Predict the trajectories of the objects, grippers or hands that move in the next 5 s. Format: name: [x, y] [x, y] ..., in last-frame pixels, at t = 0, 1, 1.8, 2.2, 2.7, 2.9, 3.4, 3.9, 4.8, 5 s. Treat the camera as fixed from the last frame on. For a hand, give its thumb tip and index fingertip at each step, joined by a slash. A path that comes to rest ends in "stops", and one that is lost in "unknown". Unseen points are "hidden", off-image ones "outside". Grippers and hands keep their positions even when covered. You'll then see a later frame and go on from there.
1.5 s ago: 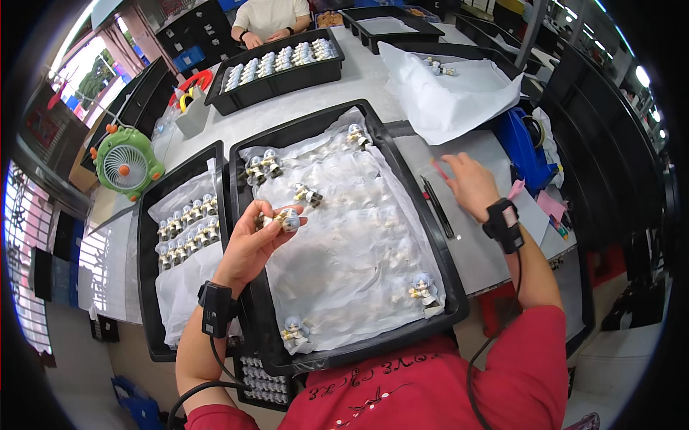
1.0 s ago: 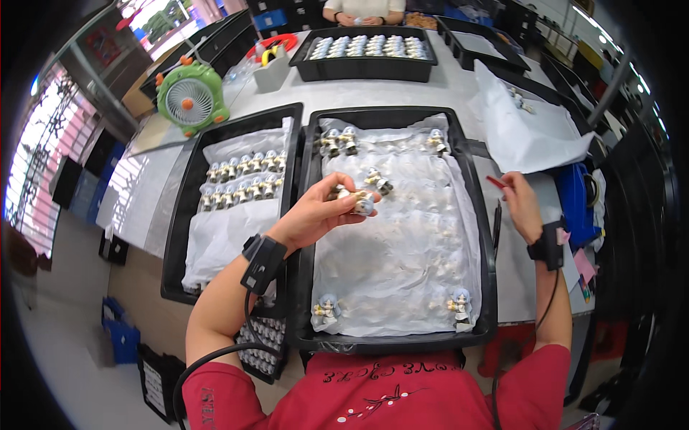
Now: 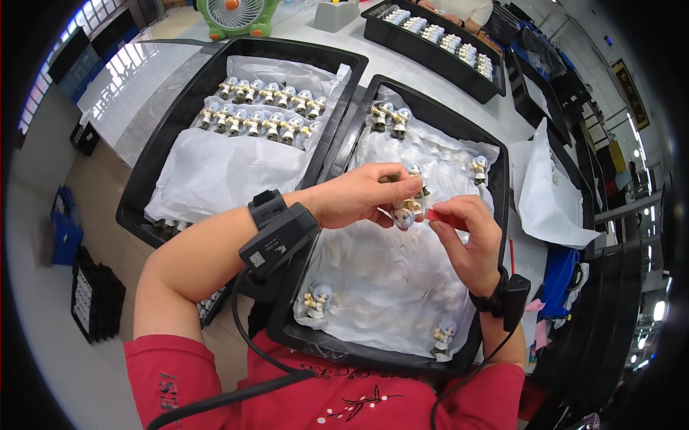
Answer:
blue-haired figurine: [405, 211] [395, 224] [391, 227] [391, 229] [390, 229] [391, 231] [391, 229] [392, 230] [399, 210] [397, 206]
small red sanding strip: [432, 215] [413, 234] [407, 238] [404, 241] [409, 243] [402, 243] [408, 241] [408, 241] [430, 217] [426, 216]
left hand: [417, 181]/[411, 197] [426, 200]/[406, 201] [424, 207]/[407, 205] [425, 207]/[408, 206] [425, 211]/[409, 208] [425, 211]/[409, 207] [424, 211]/[409, 208] [424, 212]/[408, 207] [422, 184]/[405, 186] [419, 182]/[401, 183]
right hand: [433, 223]/[437, 206] [422, 240]/[421, 232] [428, 246]/[415, 235] [428, 246]/[413, 237] [427, 247]/[413, 237] [424, 247]/[411, 238] [420, 245]/[415, 239] [425, 244]/[418, 240] [432, 226]/[439, 213] [427, 224]/[434, 210]

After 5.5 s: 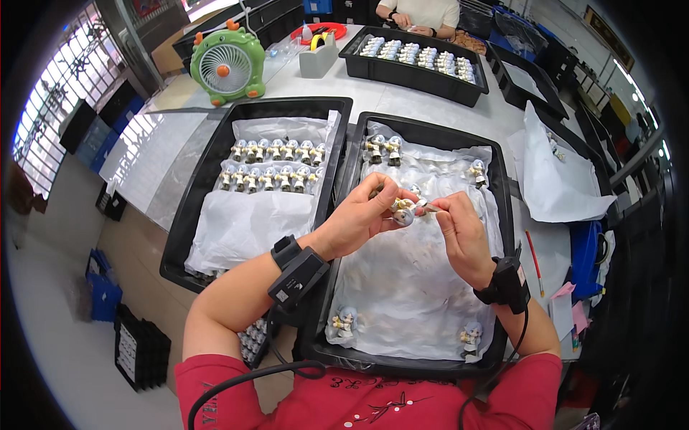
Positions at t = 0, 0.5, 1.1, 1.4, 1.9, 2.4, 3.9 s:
blue-haired figurine: [398, 207] [416, 210] [430, 212] [433, 231] [419, 215] [219, 216] [210, 229]
small red sanding strip: [431, 210] hidden hidden hidden [459, 209] stops
left hand: [392, 181]/[398, 193] [393, 185]/[413, 200] [408, 209]/[419, 200] [424, 229]/[431, 200] [420, 216]/[428, 191] [225, 213]/[229, 199] [209, 229]/[210, 215]
right hand: [437, 214]/[433, 207] [421, 230]/[427, 198] [444, 208]/[431, 188] [439, 204]/[440, 216] [445, 207]/[440, 209] [444, 203]/[438, 213] [443, 207]/[442, 220]

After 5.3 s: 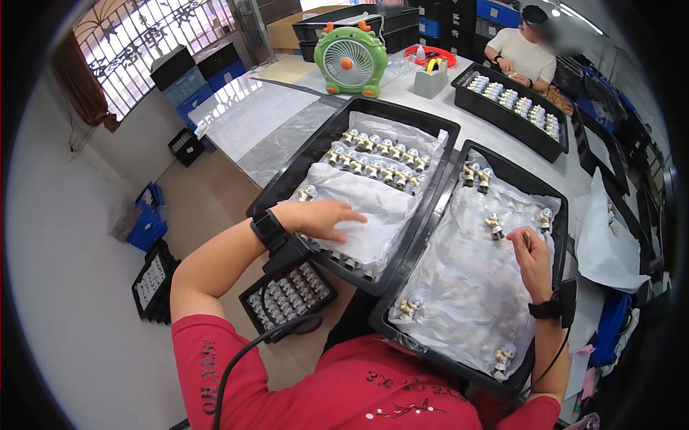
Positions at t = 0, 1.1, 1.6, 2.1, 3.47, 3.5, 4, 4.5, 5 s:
small red sanding strip: [526, 240] hidden hidden hidden [566, 289] stops
blue-haired figurine: [494, 226] [491, 223] [494, 213] [490, 219] [491, 216] [492, 217] [491, 221] [318, 197] [321, 197]
left hand: [340, 235]/[358, 220] [483, 222]/[490, 212] [479, 199]/[481, 184] [484, 206]/[490, 194] [480, 215]/[479, 193] [479, 213]/[479, 195] [490, 218]/[498, 208] [322, 199]/[316, 188] [314, 201]/[316, 189]
right hand: [516, 234]/[513, 243] [500, 241]/[498, 205] [485, 238]/[497, 182] [476, 248]/[502, 184] [479, 242]/[499, 189] [479, 242]/[501, 189] [471, 256]/[506, 187] [481, 232]/[501, 181] [490, 228]/[497, 192]

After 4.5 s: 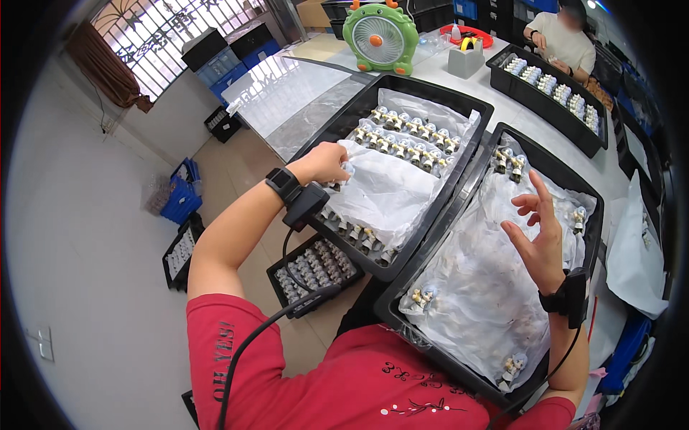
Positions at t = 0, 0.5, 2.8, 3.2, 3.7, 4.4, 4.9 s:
blue-haired figurine: [512, 369] [512, 369] [512, 217] [511, 215] [511, 220] [354, 174] [356, 181]
left hand: [348, 177]/[342, 166] [341, 179]/[344, 167] [509, 203]/[516, 180] [513, 215]/[514, 181] [507, 195]/[526, 209] [364, 175]/[361, 164] [353, 188]/[356, 173]
right hand: [508, 226]/[534, 171] [519, 223]/[530, 184] [497, 248]/[526, 192] [499, 243]/[527, 188] [488, 250]/[529, 183] [509, 233]/[539, 179] [522, 224]/[541, 183]

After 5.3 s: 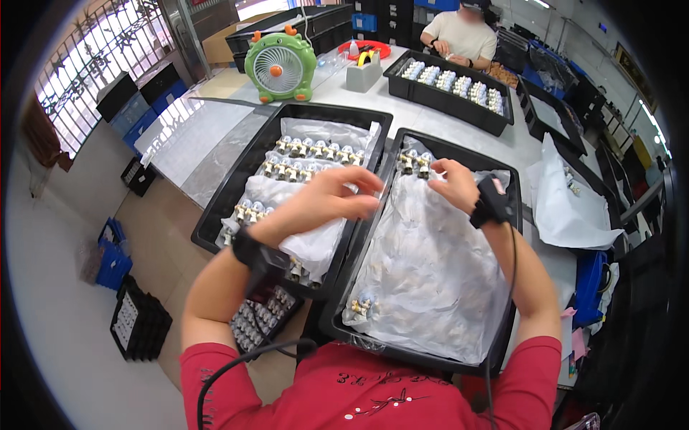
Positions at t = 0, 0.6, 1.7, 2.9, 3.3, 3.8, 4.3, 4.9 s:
blue-haired figurine: [424, 164] [429, 157] [423, 209] [423, 210] [425, 209] [418, 213] [418, 211] [288, 202]
left hand: [376, 205]/[381, 192] [417, 201]/[418, 184] [425, 216]/[428, 185] [424, 210]/[420, 191] [415, 201]/[424, 190] [417, 203]/[430, 199] [417, 199]/[433, 192] [297, 201]/[296, 187]
right hand: [434, 182]/[434, 166] [422, 173]/[433, 144] [418, 236]/[427, 185] [421, 234]/[434, 189] [422, 232]/[436, 188] [418, 237]/[429, 190] [416, 241]/[431, 187] [427, 220]/[438, 177]

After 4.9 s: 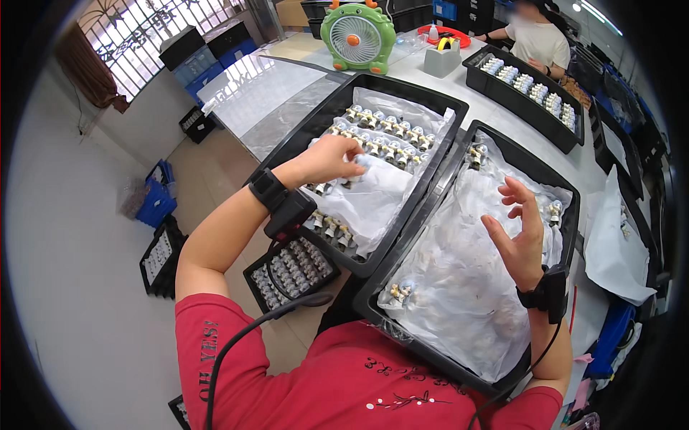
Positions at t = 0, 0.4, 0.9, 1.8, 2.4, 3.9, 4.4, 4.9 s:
small red sanding strip: hidden hidden hidden hidden hidden hidden [555, 305] [591, 278]
blue-haired figurine: [353, 170] [342, 191] stops
blue-haired figurine: [554, 213] [554, 213] [553, 211] [550, 210] [508, 195] [481, 203] [471, 227] [478, 250]
left hand: [363, 170]/[364, 157] [344, 195]/[347, 180] [342, 195]/[345, 178] [485, 229]/[489, 223] [481, 200]/[488, 186] [476, 196]/[481, 178] [477, 211]/[487, 210] [476, 262]/[494, 249]
right hand: [488, 220]/[509, 180] [499, 213]/[512, 182] [546, 188]/[555, 174] [554, 209]/[556, 199] [505, 200]/[515, 165] [505, 224]/[526, 174] [569, 306]/[570, 300] [582, 275]/[583, 269]

